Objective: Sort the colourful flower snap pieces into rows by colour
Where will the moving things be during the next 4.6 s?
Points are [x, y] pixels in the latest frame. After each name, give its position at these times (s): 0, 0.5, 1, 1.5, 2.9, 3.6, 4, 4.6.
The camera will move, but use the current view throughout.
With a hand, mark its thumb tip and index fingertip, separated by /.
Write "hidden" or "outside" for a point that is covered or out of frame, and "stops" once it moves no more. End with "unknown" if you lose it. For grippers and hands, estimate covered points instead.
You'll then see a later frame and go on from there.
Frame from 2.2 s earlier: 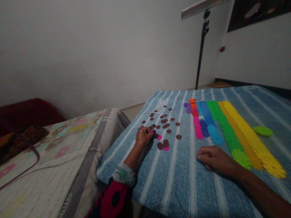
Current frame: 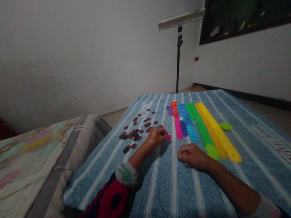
pink flower snap piece: [169, 137] [180, 136] [180, 139] [180, 139] [180, 139] [180, 139] hidden hidden
pink flower snap piece: [169, 137] [181, 136] [180, 139] [180, 139] [180, 139] [180, 139] hidden hidden
pink flower snap piece: [151, 153] [151, 153] [151, 153] [151, 153] [151, 154] [155, 150] [176, 137] [179, 139]
left hand: [169, 138]/[167, 139] [180, 137]/[180, 137] [176, 137]/[177, 136] [146, 142]/[147, 143] [152, 155]/[147, 156] [155, 150]/[150, 151] [174, 137]/[173, 139] [173, 138]/[175, 140]

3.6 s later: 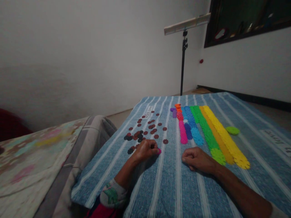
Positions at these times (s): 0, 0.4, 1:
pink flower snap piece: [159, 151] [180, 140] [184, 141]
left hand: [159, 151]/[154, 153] [178, 139]/[177, 141] [178, 140]/[180, 143]

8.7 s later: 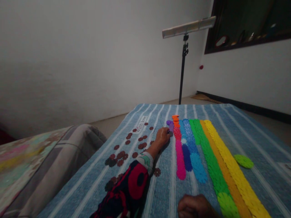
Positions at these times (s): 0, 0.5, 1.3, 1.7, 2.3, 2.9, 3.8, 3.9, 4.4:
small bunch of black flower snap pieces: hidden hidden [105, 166] [107, 166] [107, 177] [111, 189] [111, 186] [113, 183] [145, 155]
black flower snap piece: [109, 187] [109, 187] [109, 187] [109, 187] [109, 187] [112, 190] [112, 185] [114, 182] [145, 155]
left hand: [167, 135]/[170, 133] [150, 142]/[152, 139] [114, 166]/[111, 167] [113, 168]/[111, 166] [107, 178]/[106, 177] [109, 197]/[111, 193] [109, 190]/[109, 192] [113, 187]/[113, 188] [142, 160]/[146, 160]

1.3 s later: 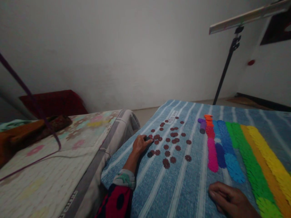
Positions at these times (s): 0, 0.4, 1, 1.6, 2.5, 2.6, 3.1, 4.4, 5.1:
small bunch of black flower snap pieces: [145, 138] [146, 139] [148, 145] [150, 153] [152, 150] [154, 149] [177, 138] [168, 129] [173, 131]
black flower snap piece: [150, 154] [150, 154] [150, 154] [150, 155] [152, 150] [153, 149] [177, 138] [168, 129] [173, 131]
left hand: [152, 140]/[148, 140] [150, 141]/[148, 139] [148, 145]/[147, 145] [149, 157]/[150, 156] [151, 152]/[150, 153] [154, 151]/[153, 152] [175, 141]/[177, 142] [169, 129]/[170, 129] [173, 132]/[175, 132]

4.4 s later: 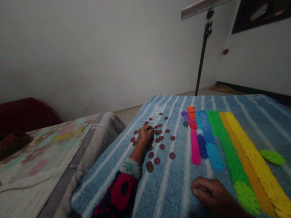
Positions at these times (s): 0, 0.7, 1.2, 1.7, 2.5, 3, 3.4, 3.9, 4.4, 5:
small bunch of black flower snap pieces: [151, 130] [156, 131] [157, 131] [157, 131] [158, 133] [176, 128] [185, 123] [184, 123] [185, 124] [187, 128]
black flower snap piece: [151, 130] [156, 131] [157, 131] [157, 131] [157, 133] [175, 128] hidden hidden hidden hidden
left hand: [152, 130]/[154, 129] [156, 133]/[159, 132] [156, 132]/[159, 131] [156, 132]/[158, 130] [157, 134]/[157, 134] [174, 130]/[175, 129] [183, 125]/[185, 124] [182, 126]/[182, 121] [183, 126]/[184, 124] [159, 130]/[160, 130]
right hand: [193, 192]/[195, 199] [192, 192]/[195, 199] [193, 191]/[195, 199] [193, 192]/[195, 200] [193, 191]/[195, 198] [193, 191]/[192, 195] [193, 191]/[192, 195] [193, 191]/[193, 194] [193, 191]/[192, 194] [191, 190]/[193, 196]

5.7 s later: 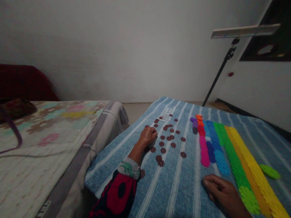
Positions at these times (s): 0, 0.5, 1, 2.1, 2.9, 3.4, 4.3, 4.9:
small stack of brown flower snap pieces: [160, 161] [160, 161] [160, 161] [160, 161] [160, 161] [162, 159] [160, 150] [163, 146]
left hand: [155, 134]/[157, 136] [161, 145]/[160, 145] [155, 150]/[155, 149] [144, 178]/[142, 178] [161, 161]/[156, 159] [164, 161]/[161, 160] [160, 155]/[161, 155] [164, 150]/[162, 152]

